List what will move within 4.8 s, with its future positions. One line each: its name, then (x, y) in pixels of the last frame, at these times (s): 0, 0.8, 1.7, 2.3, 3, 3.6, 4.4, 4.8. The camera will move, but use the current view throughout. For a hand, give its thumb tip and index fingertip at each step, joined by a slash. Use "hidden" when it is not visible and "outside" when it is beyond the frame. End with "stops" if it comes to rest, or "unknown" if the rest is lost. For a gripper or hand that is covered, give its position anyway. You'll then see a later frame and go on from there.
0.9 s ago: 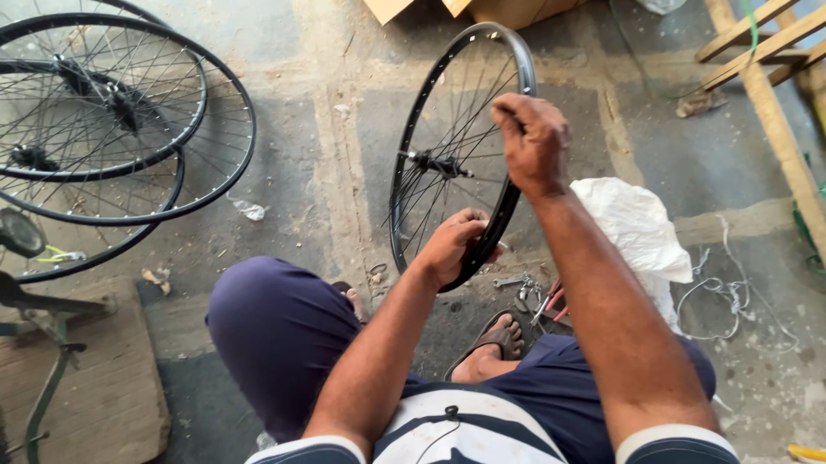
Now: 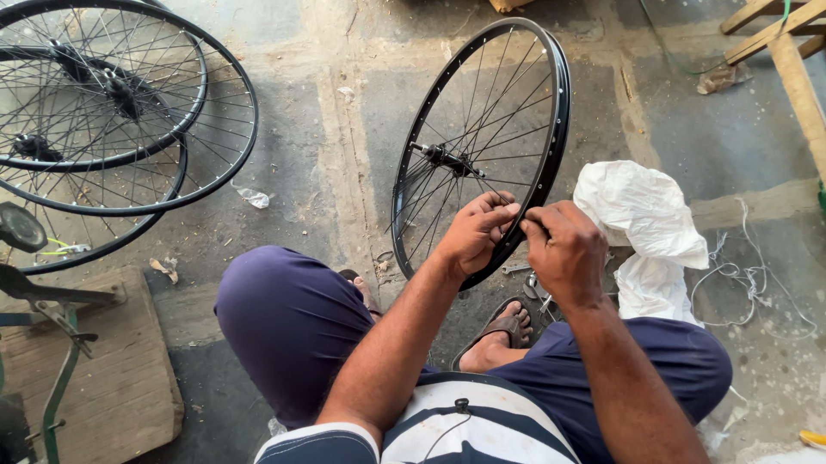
black spoked bicycle wheel: (454, 161) (452, 168) (464, 163) (483, 147) (505, 138) (488, 136) (480, 134) (480, 134)
left hand: (511, 205)/(513, 197) (509, 208)/(507, 199) (481, 208)/(481, 195) (445, 184)/(437, 207) (477, 156)/(458, 186) (451, 146)/(433, 184) (439, 142)/(422, 182) (437, 145)/(421, 180)
right hand: (527, 221)/(530, 216) (522, 226)/(530, 221) (684, 273)/(696, 267) (551, 277)/(551, 273) (545, 274)/(546, 275) (545, 274)/(545, 275) (541, 274)/(543, 270) (566, 264)/(565, 263)

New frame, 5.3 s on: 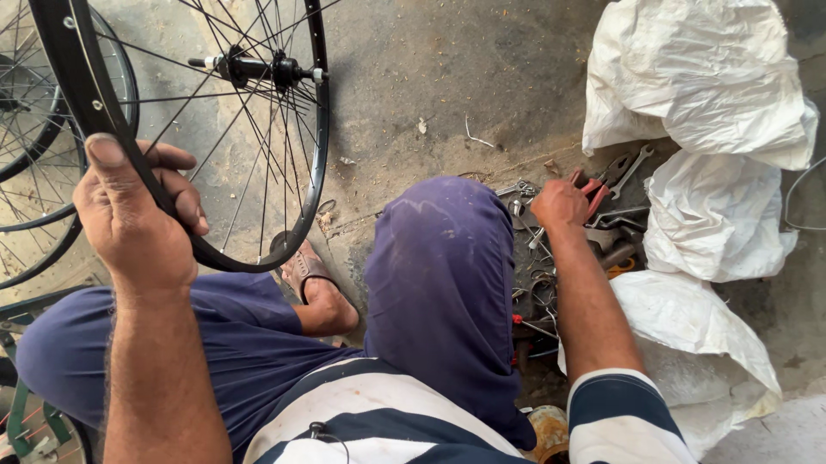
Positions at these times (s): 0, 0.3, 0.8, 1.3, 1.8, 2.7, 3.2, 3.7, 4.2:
black spoked bicycle wheel: (253, 68) (251, 69) (248, 70) (248, 71) (246, 70) (231, 63) (204, 73) (242, 170) (237, 165)
left hand: (94, 158)/(181, 175) (86, 157)/(173, 175) (89, 154)/(174, 175) (89, 159)/(167, 178) (88, 154)/(179, 179) (106, 131)/(184, 156) (242, 118)/(276, 153) (368, 214)/(355, 203) (366, 165)/(378, 146)
right hand: (540, 192)/(549, 191) (572, 181)/(569, 174) (560, 178)/(567, 175) (546, 205)/(540, 200) (551, 193)/(551, 194) (540, 203)/(548, 201) (634, 123)/(638, 121) outside outside/(187, 2)

